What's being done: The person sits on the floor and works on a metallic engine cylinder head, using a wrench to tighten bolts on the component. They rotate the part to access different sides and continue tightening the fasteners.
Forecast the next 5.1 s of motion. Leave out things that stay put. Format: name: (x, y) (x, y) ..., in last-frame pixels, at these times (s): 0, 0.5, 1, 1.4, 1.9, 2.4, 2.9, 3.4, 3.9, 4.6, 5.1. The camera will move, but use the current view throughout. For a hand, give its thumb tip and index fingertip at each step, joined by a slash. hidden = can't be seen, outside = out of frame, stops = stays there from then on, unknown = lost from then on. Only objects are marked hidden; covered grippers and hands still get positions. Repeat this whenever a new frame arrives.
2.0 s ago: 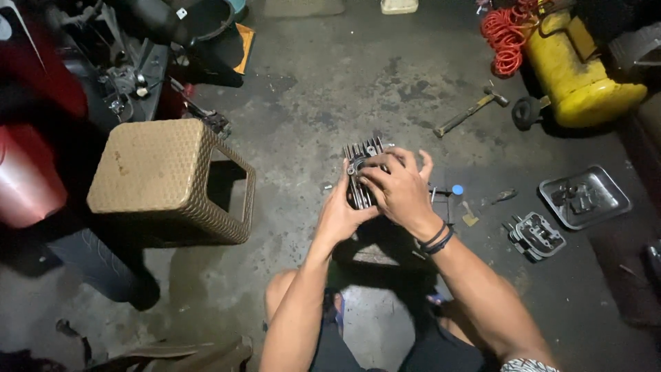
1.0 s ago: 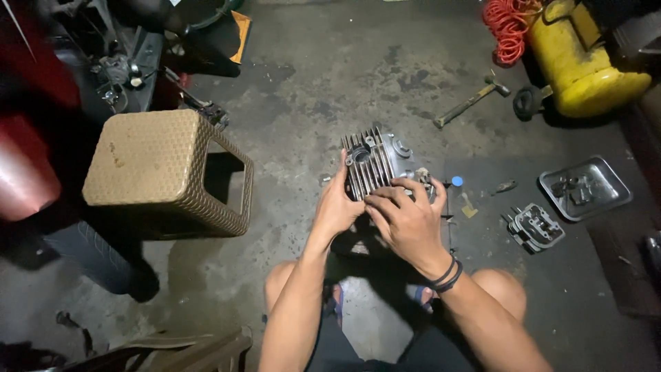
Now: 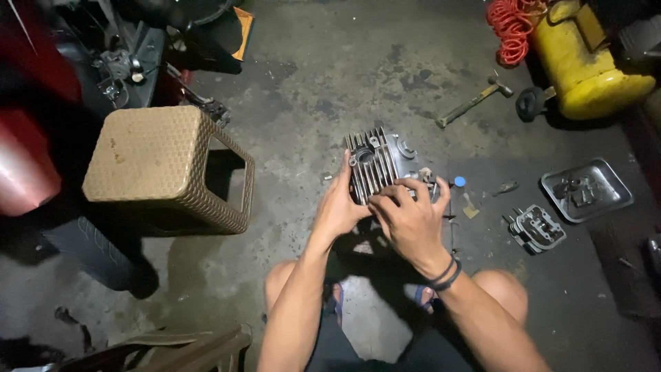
thin screwdriver: (407, 191) (406, 189) (407, 184) (405, 182) (403, 179) (395, 148) hidden hidden hidden hidden hidden
right hand: (373, 201)/(374, 200) (376, 200)/(376, 198) (375, 194)/(374, 191) (368, 194)/(371, 191) (366, 190)/(369, 187) (388, 150)/(392, 144) (382, 178)/(392, 177) (383, 181)/(392, 182) (387, 174)/(391, 173) (386, 171)/(388, 170) (384, 171)/(385, 167)

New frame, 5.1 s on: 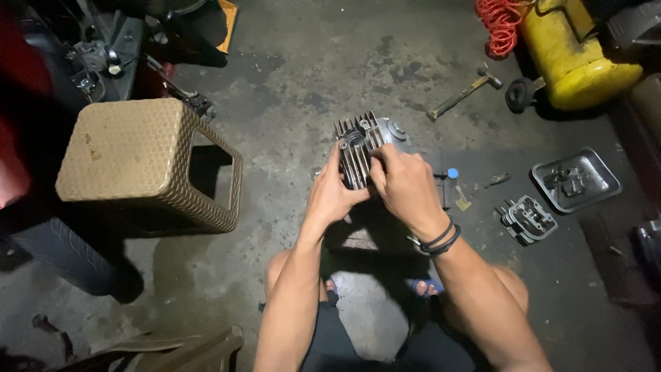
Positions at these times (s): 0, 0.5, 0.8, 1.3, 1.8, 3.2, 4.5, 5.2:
thin screwdriver: hidden (412, 149) (428, 150) (412, 175) (396, 182) hidden hidden hidden
right hand: (375, 161)/(376, 156) (406, 158)/(408, 143) (424, 151)/(421, 147) (405, 176)/(407, 178) (392, 188)/(399, 188) (384, 176)/(392, 176) (384, 170)/(397, 169) (384, 164)/(395, 163)

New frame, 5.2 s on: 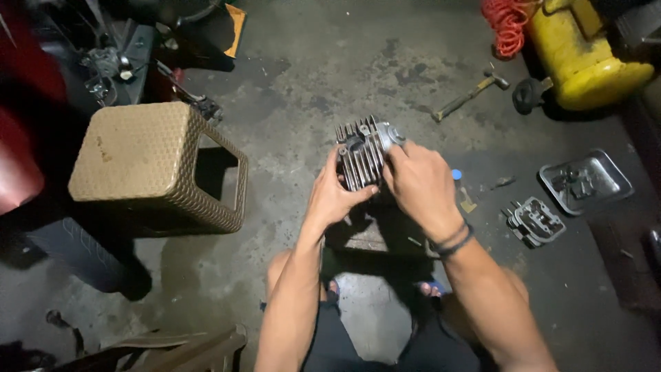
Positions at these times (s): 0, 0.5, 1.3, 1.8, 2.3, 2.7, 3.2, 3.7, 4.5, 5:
right hand: (386, 164)/(397, 163) (386, 173)/(395, 171) (385, 173)/(390, 170) (384, 168)/(389, 170) (376, 160)/(383, 160) (379, 163)/(387, 164) (384, 178)/(394, 177) (380, 157)/(386, 158) (384, 165)/(389, 166) (383, 169)/(388, 171)

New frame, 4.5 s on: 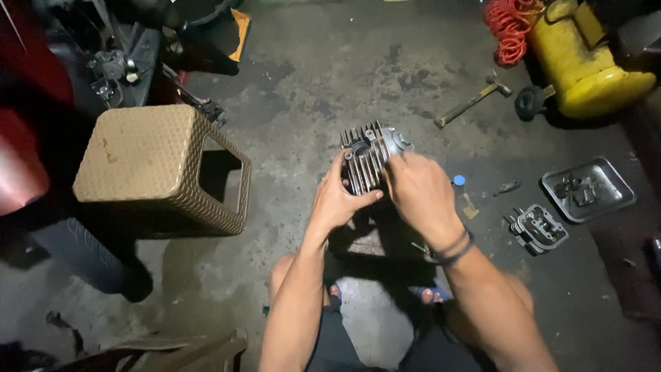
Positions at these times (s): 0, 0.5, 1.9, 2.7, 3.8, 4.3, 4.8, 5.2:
thin screwdriver: hidden hidden (424, 178) (388, 156) (404, 159) (404, 159) (407, 159) (409, 156)
left hand: (383, 197)/(347, 150) (382, 196)/(347, 150) (354, 166)/(349, 150) (362, 165)/(358, 151) (353, 162)/(351, 148) stops
right hand: (389, 169)/(394, 170) (388, 173)/(393, 175) (422, 181)/(422, 173) (388, 162)/(383, 153) (379, 167)/(380, 170) stops

